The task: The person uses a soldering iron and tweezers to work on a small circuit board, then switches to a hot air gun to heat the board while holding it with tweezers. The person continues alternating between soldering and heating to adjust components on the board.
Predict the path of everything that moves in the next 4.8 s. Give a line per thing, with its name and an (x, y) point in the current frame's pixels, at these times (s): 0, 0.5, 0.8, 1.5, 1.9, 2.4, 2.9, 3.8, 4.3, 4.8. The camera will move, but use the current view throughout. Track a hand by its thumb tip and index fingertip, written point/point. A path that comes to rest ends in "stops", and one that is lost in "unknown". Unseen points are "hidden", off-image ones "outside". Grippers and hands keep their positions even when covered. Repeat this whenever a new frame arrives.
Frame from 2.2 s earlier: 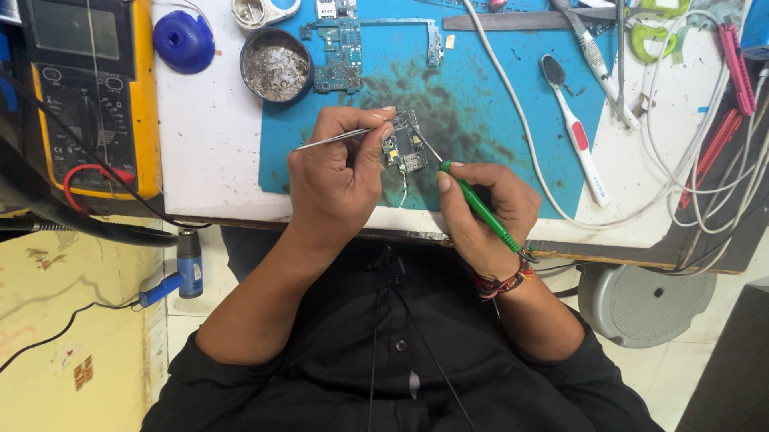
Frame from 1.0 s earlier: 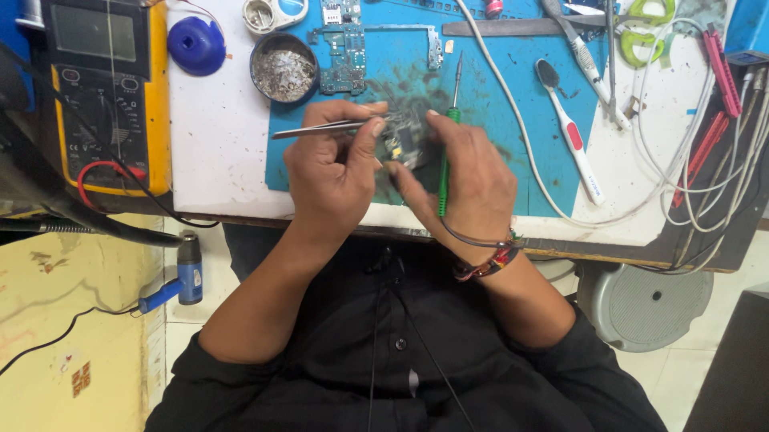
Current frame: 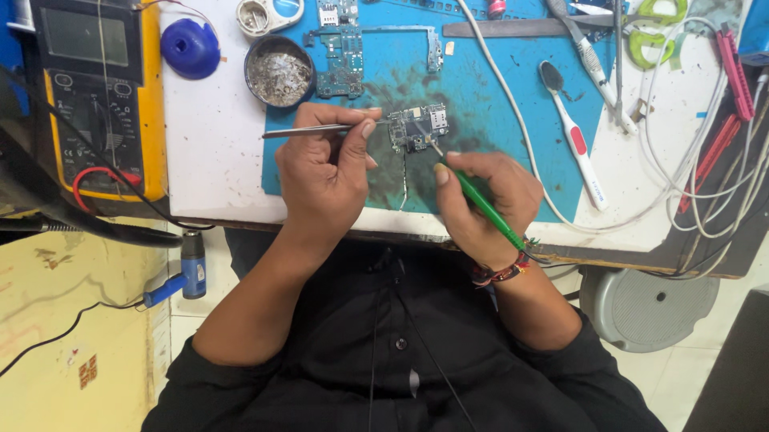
green soldering iron: (476, 196) (461, 192) stops
right hand: (445, 164)/(457, 156) (436, 174)/(450, 172) stops

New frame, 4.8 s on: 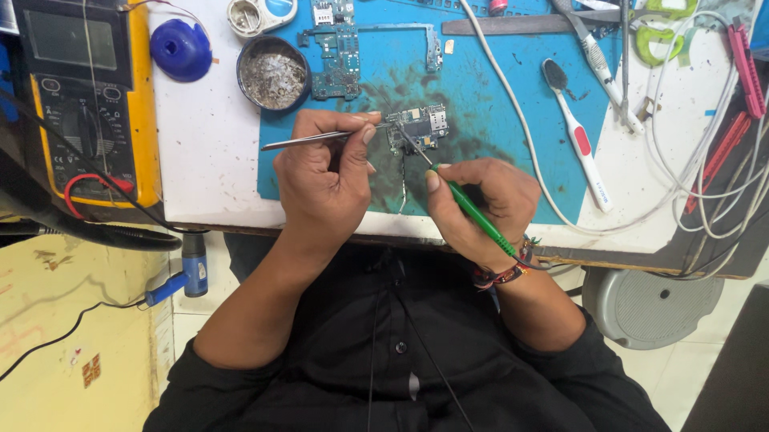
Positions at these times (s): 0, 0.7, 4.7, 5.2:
metal tweezers: (324, 137) (323, 139) (331, 117) (402, 207)
left hand: (369, 125)/(357, 123) (368, 129)/(356, 124) (379, 121)/(363, 106) (422, 217)/(408, 165)

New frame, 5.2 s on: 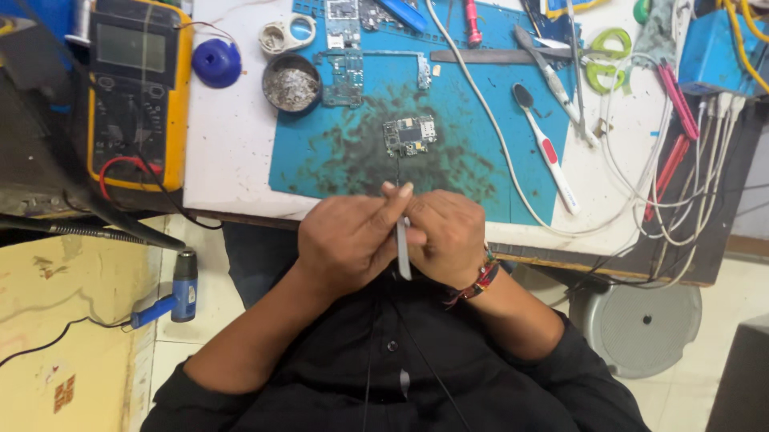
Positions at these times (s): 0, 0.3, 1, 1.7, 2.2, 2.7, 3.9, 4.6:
small circuit board with attached wire: (410, 134) (410, 134) (393, 120) (400, 139) (405, 155) stops
metal tweezers: (401, 226) (453, 219) (431, 173) (347, 194) (429, 188) (494, 184) (486, 203) (486, 201)
black and yellow hot air gun: (22, 102) (22, 102) outside (339, 160) (279, 178) (378, 62) (387, 117) (388, 112)
left hand: (420, 235)/(408, 186) (302, 243)/(268, 208) (27, 157)/(8, 145) (276, 232)/(241, 218) (238, 229)/(217, 159) outside/(392, 39) (405, 53)/(421, 78) (406, 50)/(416, 85)
right hand: (395, 218)/(385, 178) (421, 174)/(409, 148) (392, 162)/(404, 133) (328, 164)/(312, 147) (319, 232)/(324, 211) (465, 176)/(477, 158) (462, 202)/(468, 187) (461, 200)/(467, 187)

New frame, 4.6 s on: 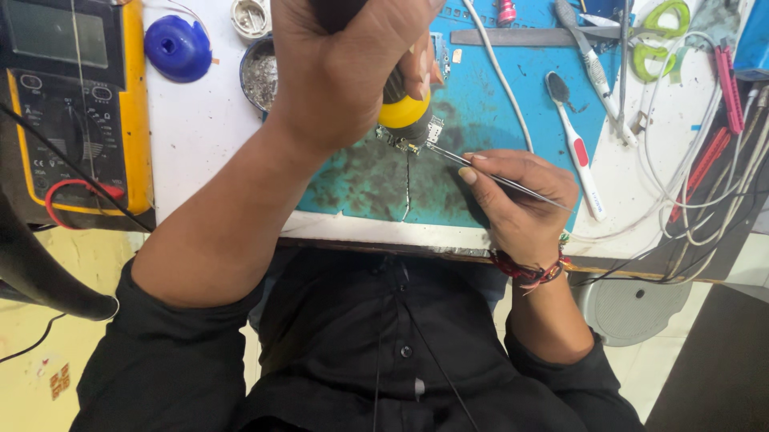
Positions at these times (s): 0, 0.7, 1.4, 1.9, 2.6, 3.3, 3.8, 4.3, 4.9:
black and yellow hot air gun: (392, 82) (388, 80) (391, 82) (387, 81) (388, 80) (389, 82) (387, 83) (385, 82) (376, 72)
left hand: outside/(426, 42) outside/(413, 54) (417, 2)/(419, 55) (405, 2)/(415, 48) outside/(415, 50) (415, 1)/(428, 35) (408, 4)/(423, 33) (409, 3)/(423, 37) outside/(394, 43)

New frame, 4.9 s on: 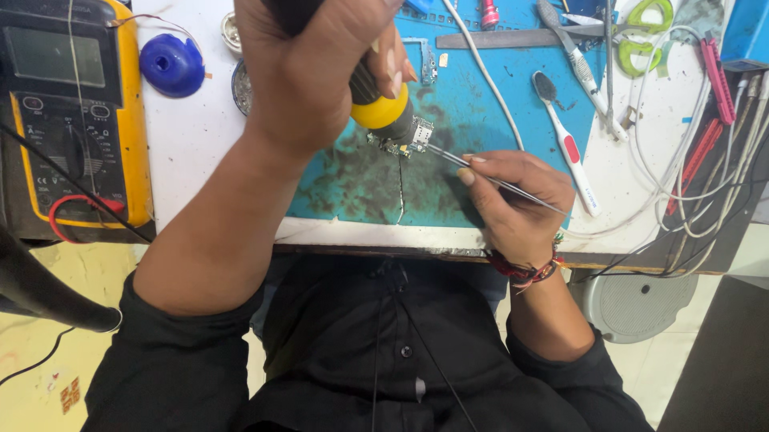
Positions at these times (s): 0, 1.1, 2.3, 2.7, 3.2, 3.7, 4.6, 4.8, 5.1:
small circuit board with attached wire: (401, 136) (401, 136) (401, 136) (399, 107) (395, 120) (403, 127) stops
metal tweezers: (495, 179) (503, 112) (499, 124) (513, 122) (499, 130) (444, 171) (332, 130) (322, 119) (340, 147)
left hand: outside/(381, 51) outside (93, 180)/(119, 147) (372, 120)/(387, 49) (406, 142)/(380, 86) (406, 157)/(417, 132) (381, 125)/(367, 125) (375, 118)/(363, 118) (387, 136)/(373, 138)
right hand: (465, 175)/(474, 163) (477, 104)/(491, 91) (474, 117)/(486, 97) (488, 113)/(501, 92) (473, 125)/(488, 109) (455, 172)/(475, 159) unknown

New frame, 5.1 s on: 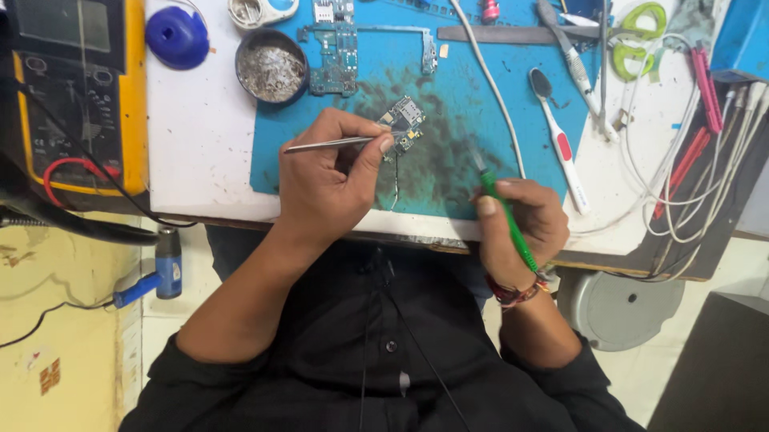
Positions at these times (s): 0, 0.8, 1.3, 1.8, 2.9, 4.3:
green soldering iron: (501, 208) (471, 213) stops
metal tweezers: (339, 143) (340, 167) stops
left hand: (387, 135)/(372, 136) (387, 157)/(373, 152) stops
right hand: (497, 196)/(509, 183) (457, 208)/(470, 202) stops

